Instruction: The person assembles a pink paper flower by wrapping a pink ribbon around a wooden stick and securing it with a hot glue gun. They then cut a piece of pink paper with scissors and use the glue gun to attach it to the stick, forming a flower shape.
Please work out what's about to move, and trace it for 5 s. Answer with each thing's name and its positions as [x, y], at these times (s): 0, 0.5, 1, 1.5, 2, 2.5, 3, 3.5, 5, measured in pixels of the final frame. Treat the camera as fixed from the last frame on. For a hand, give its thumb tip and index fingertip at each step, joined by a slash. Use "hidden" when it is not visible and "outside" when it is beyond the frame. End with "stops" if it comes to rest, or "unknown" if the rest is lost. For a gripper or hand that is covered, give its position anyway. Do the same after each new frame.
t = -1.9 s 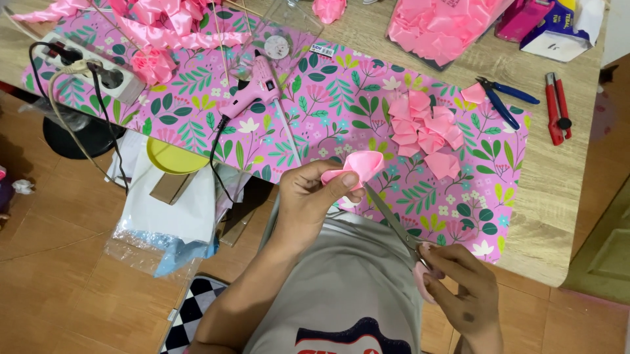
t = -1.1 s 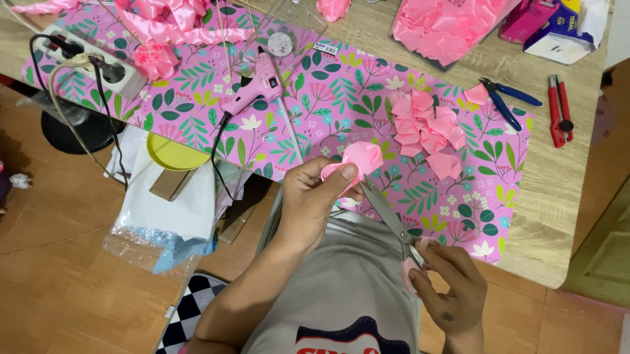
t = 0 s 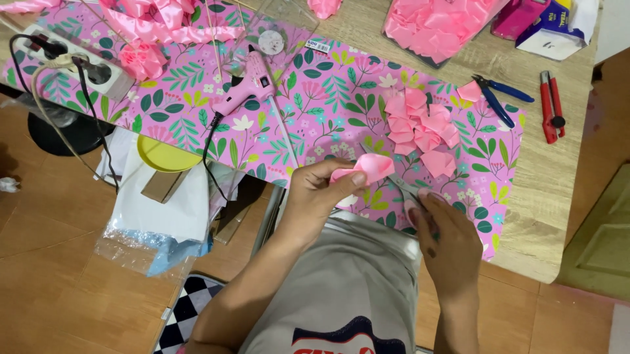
pink-handled scissors: [408, 194] [408, 177] stops
pink hot glue gun: [252, 83] [252, 83] [252, 83] [252, 83] [252, 83] [252, 83] [255, 71] [354, 148] [392, 160]
chain of pink ribbon petals: [365, 170] [390, 197] [404, 200] [400, 200] [404, 200] [391, 189] [421, 123] [426, 141] [423, 135]
left hand: [363, 178]/[364, 177] [391, 204]/[384, 207] [404, 210]/[400, 204] [411, 212]/[413, 207] [403, 205]/[406, 205] [379, 199]/[380, 191] [243, 108]/[236, 74] [353, 145]/[348, 128] [396, 153]/[384, 164]
right hand: [413, 211]/[421, 196] [382, 210]/[386, 207] [394, 205]/[400, 207] [398, 210]/[397, 210] [397, 207]/[397, 209] [390, 189]/[386, 193] [416, 137]/[419, 97] [424, 141]/[414, 131] [414, 144]/[408, 143]

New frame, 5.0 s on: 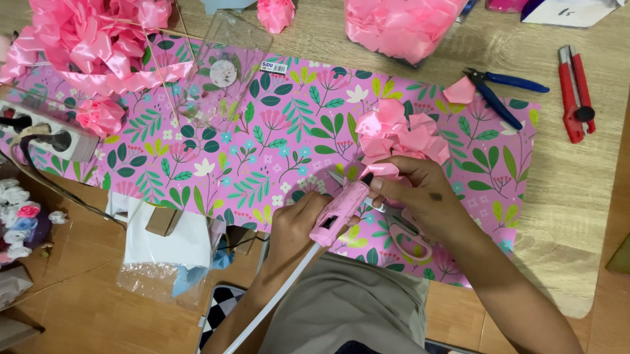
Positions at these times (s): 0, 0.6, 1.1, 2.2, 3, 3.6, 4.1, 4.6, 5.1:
pink hot glue gun: [341, 210] [337, 212] [248, 153] [213, 125] stops
chain of pink ribbon petals: [382, 171] [384, 170] [397, 163] [399, 161] [384, 173] [382, 180] stops
pink ribbon petal: [369, 125] [369, 125] [369, 125] [347, 142] [354, 175] [355, 177] stops
left hand: [346, 201]/[334, 214] [344, 207]/[333, 217] [243, 173]/[232, 149] [349, 147]/[338, 149] [365, 185]/[362, 159] [369, 185]/[366, 158] [372, 184]/[370, 157] [376, 189]/[372, 154] [371, 187]/[367, 159]
right hand: [371, 183]/[367, 181] [377, 180]/[373, 176] [392, 177]/[385, 170] [399, 173]/[388, 162] [383, 191]/[377, 180] [386, 184]/[374, 188] [386, 186]/[375, 190] [379, 192]/[375, 169] [375, 194]/[374, 173]

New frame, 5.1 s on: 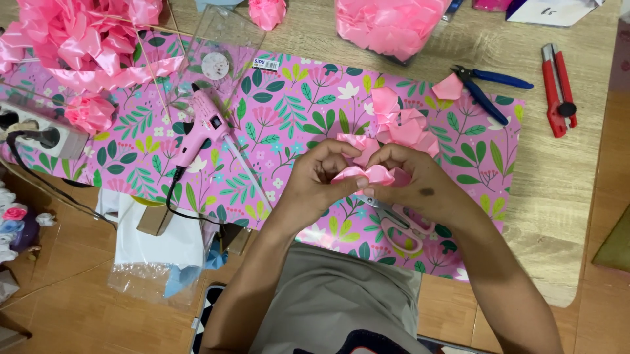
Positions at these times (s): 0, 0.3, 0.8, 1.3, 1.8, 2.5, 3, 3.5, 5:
pink hot glue gun: [206, 121] [206, 121] [206, 121] [206, 121] [206, 121] [206, 121] [206, 121] [206, 121] [236, 164]
chain of pink ribbon petals: [374, 176] [380, 174] [374, 163] [387, 153] [393, 151] [385, 155] [383, 148] [394, 144] [403, 145]
pink ribbon petal: [346, 175] [345, 173] [336, 166] [345, 163] [352, 160] hidden hidden hidden hidden
left hand: [361, 181]/[357, 153] [358, 178]/[352, 151] [351, 166]/[336, 146] [357, 165]/[338, 147] [366, 161]/[339, 152] [364, 168]/[343, 148] [366, 165]/[366, 172] [365, 172]/[363, 173] [250, 188]/[252, 196]
right hand: [366, 188]/[364, 167] [370, 184]/[366, 152] [376, 187]/[373, 138] [365, 179]/[366, 164] [363, 172]/[364, 160] [370, 179]/[366, 168] [370, 169]/[365, 159] [380, 156]/[375, 158] [379, 167]/[377, 176]

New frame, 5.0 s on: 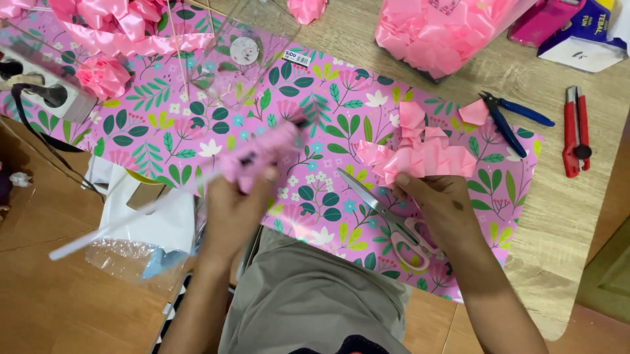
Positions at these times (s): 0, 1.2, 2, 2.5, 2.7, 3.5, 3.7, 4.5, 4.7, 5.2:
pink hot glue gun: [258, 155] [336, 201] [235, 107] [227, 111] stops
chain of pink ribbon petals: [429, 161] [425, 167] [463, 157] [451, 158] [447, 160] [444, 157] [445, 157] [445, 159] stops
pink ribbon petal: [369, 152] [369, 152] [369, 152] [359, 155] [355, 157] [388, 152] [393, 150] [395, 148] [395, 148] [391, 157]
left hand: [269, 183]/[269, 191] [343, 209]/[324, 199] [232, 132]/[213, 107] [367, 158]/[381, 140] [352, 166]/[362, 149] [393, 169]/[392, 154] [404, 163]/[401, 150] [404, 160]/[402, 149] [404, 160]/[402, 149] [412, 167]/[401, 130]
right hand: [402, 180]/[398, 188] [393, 191]/[391, 187] [437, 184]/[432, 171] [422, 185]/[417, 180] [418, 185]/[413, 183] [414, 163]/[406, 177] [415, 163]/[407, 177] [416, 168]/[407, 176] [415, 168]/[406, 176] [404, 172]/[406, 163]

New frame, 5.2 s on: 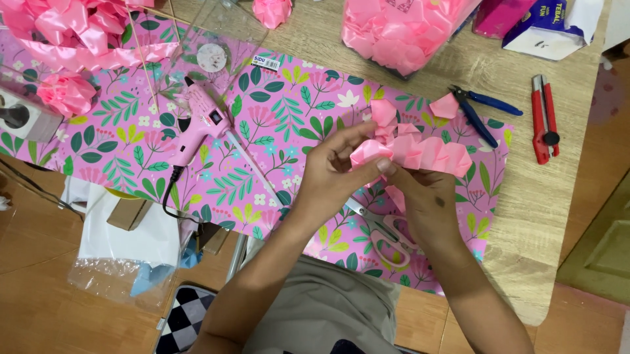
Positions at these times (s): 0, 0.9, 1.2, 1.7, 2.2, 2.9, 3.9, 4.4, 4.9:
chain of pink ribbon petals: [415, 153] [403, 160] [403, 159] [400, 159] [393, 158] [375, 206] [390, 282] [389, 284] [389, 279]
pink ribbon petal: [367, 152] [355, 167] [356, 168] [352, 171] [348, 174] [339, 213] [340, 277] [336, 279] [339, 268]
left hand: [387, 162]/[375, 125] [370, 168]/[365, 169] [374, 170]/[370, 170] [378, 173]/[378, 168] [373, 172]/[367, 178] [361, 216]/[351, 213] [364, 285]/[358, 283] [356, 286]/[348, 290] [355, 280]/[357, 278]
right hand: [382, 167]/[383, 158] [372, 190]/[375, 173] [376, 189]/[377, 174] [374, 190]/[370, 180] [371, 184]/[365, 181] [373, 208]/[371, 215] [356, 287]/[362, 282] [342, 289]/[353, 286] [348, 286]/[359, 274]

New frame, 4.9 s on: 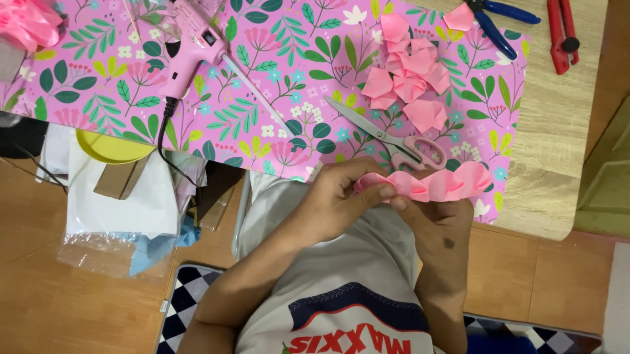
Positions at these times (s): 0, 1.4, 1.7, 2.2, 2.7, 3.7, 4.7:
pink hot glue gun: [196, 39] [193, 121] [337, 159] [345, 159] [366, 191] [365, 187] [180, 35]
chain of pink ribbon petals: [428, 184] [446, 169] [422, 172] [410, 169] [447, 163] [446, 167] [459, 162]
left hand: [391, 190]/[393, 190] [248, 130]/[242, 120] [358, 156]/[343, 139] [382, 168]/[364, 151] [382, 193]/[361, 178] [379, 187]/[350, 181] [172, 73]/[143, 26]
right hand: [382, 200]/[394, 185] [418, 183]/[418, 179] [388, 185]/[392, 181] [378, 191]/[385, 169] [416, 176]/[413, 175] [415, 177]/[414, 170] [438, 173]/[428, 176]

